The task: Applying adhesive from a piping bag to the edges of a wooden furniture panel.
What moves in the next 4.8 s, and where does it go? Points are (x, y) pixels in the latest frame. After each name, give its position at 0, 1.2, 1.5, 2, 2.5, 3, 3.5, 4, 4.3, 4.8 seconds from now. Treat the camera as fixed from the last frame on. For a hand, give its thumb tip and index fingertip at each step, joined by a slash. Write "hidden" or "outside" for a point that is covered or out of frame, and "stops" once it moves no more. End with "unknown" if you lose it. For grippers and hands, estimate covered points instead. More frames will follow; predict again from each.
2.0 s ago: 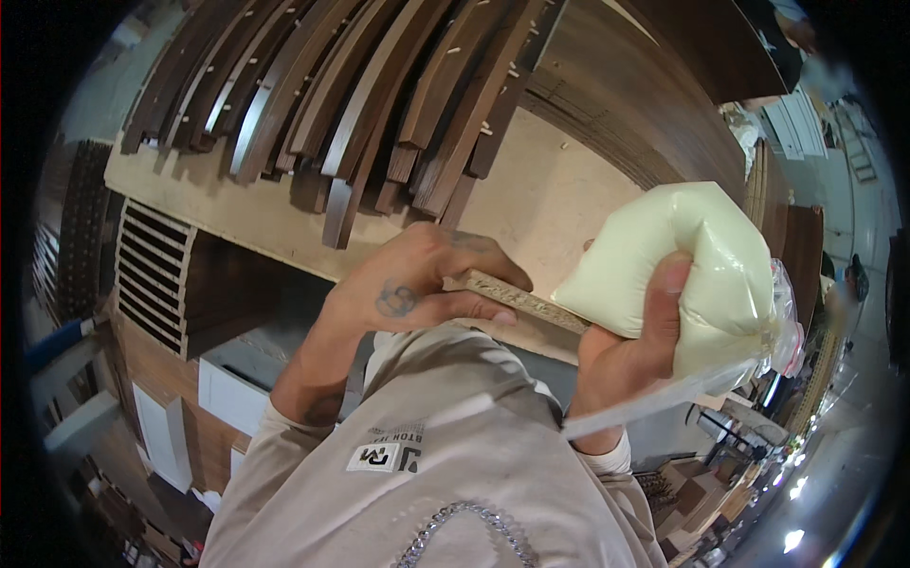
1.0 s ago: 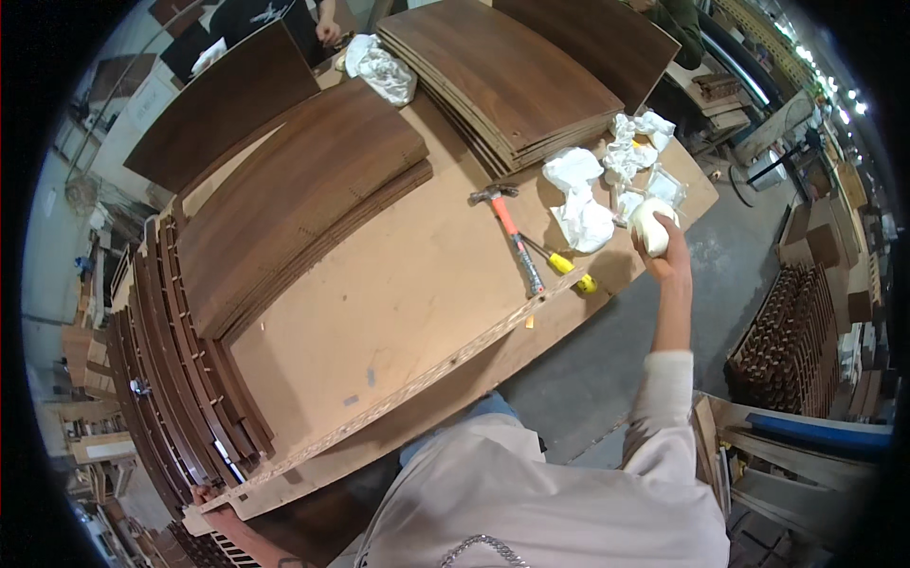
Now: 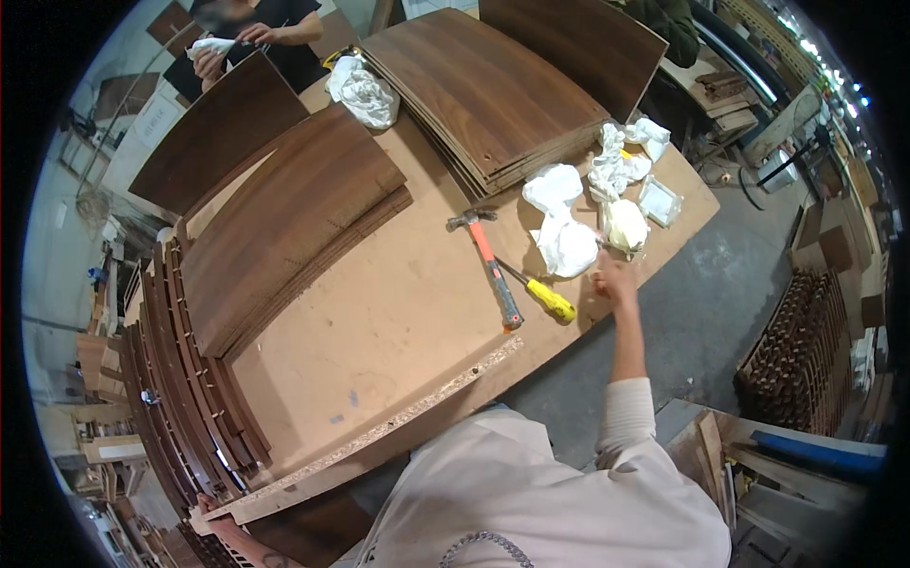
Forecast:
white glue piping bag: (570, 247) (465, 403) (205, 505) (168, 509) (173, 493) (173, 489) (172, 488) (170, 488) (174, 477) (175, 470)
brown wooden furniture panel: (384, 430) (354, 439) (261, 479) (252, 485) stops
left hand: (197, 495)/(197, 493) (197, 492)/(203, 478) (201, 498)/(224, 479) (198, 496)/(229, 482) (196, 513)/(184, 504) (196, 508)/(182, 510) (193, 508)/(181, 511) (186, 510)/(183, 508) (201, 516)/(203, 504) (258, 505)/(263, 515)
right hand: (603, 257)/(599, 271) (624, 372)/(482, 241) (212, 484)/(190, 446) (180, 495)/(158, 474) (164, 477)/(159, 446) (163, 472)/(162, 445) (166, 471)/(161, 445) (162, 471)/(159, 444) (165, 462)/(166, 434) (162, 457)/(165, 423)

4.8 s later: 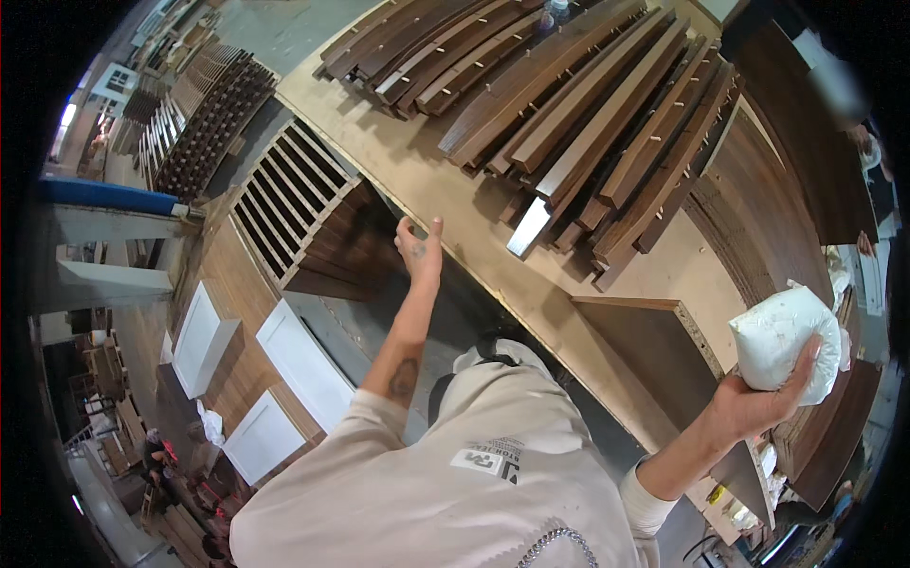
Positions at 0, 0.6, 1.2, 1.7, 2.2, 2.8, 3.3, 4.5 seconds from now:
white glue piping bag: (785, 341) (783, 341) (760, 356) (753, 356) (753, 357) (764, 375) (770, 394) (786, 444)
brown wooden furniture panel: (682, 376) (682, 376) (694, 388) (688, 389) (687, 390) (689, 396) stops
left hand: (441, 220)/(410, 220) (479, 270)/(465, 265) (659, 353)/(671, 311) (661, 350)/(664, 330) (654, 352)/(657, 330) (655, 349)/(663, 327) (649, 347)/(650, 325) (638, 327)/(646, 302)
right hand: (814, 344)/(817, 330) (813, 344)/(816, 326) (788, 360)/(815, 340) (761, 342)/(804, 334) (760, 338)/(815, 342) (770, 355)/(825, 361) (779, 376)/(825, 380) (791, 426)/(823, 433)

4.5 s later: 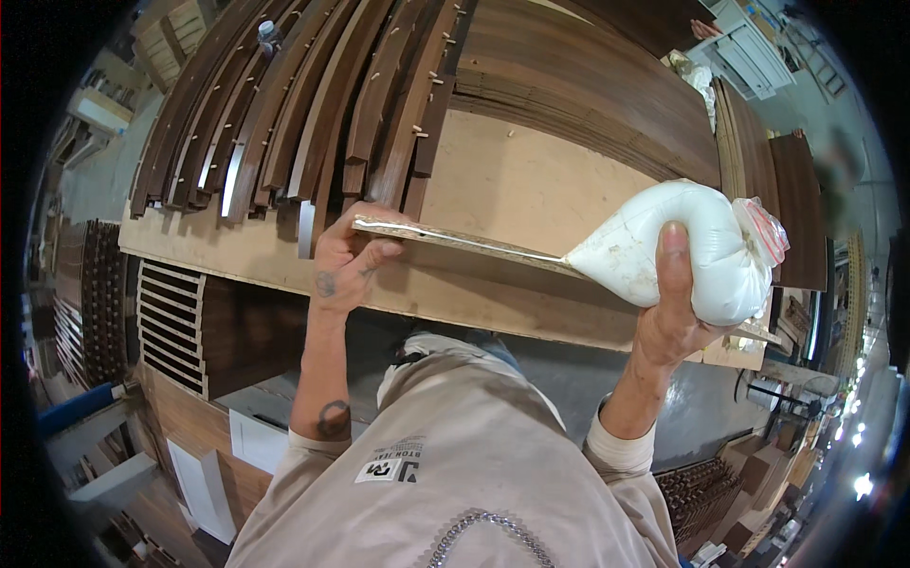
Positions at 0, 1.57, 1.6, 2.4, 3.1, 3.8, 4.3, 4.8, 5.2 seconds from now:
white glue piping bag: (680, 251) (747, 293) (748, 293) (768, 297) (778, 317) (784, 335) (791, 340) (796, 348) (798, 352)
brown wooden furniture panel: (547, 281) (570, 280) (572, 280) (571, 275) (576, 295) (576, 298) (578, 303) (574, 301) (570, 299)
left hand: (400, 250)/(398, 222) (351, 233)/(347, 198) (351, 233)/(347, 197) (324, 211)/(339, 183) (274, 231)/(337, 193) (262, 230)/(315, 189) (252, 229)/(305, 191) (247, 227)/(293, 189) (240, 226)/(285, 186)
right hand: (665, 226)/(729, 205) (735, 277)/(778, 272) (736, 278)/(778, 271) (765, 283)/(792, 278) (781, 306)/(804, 303) (789, 325)/(803, 321) (798, 328)/(808, 327) (804, 338)/(812, 336) (805, 343)/(812, 345)

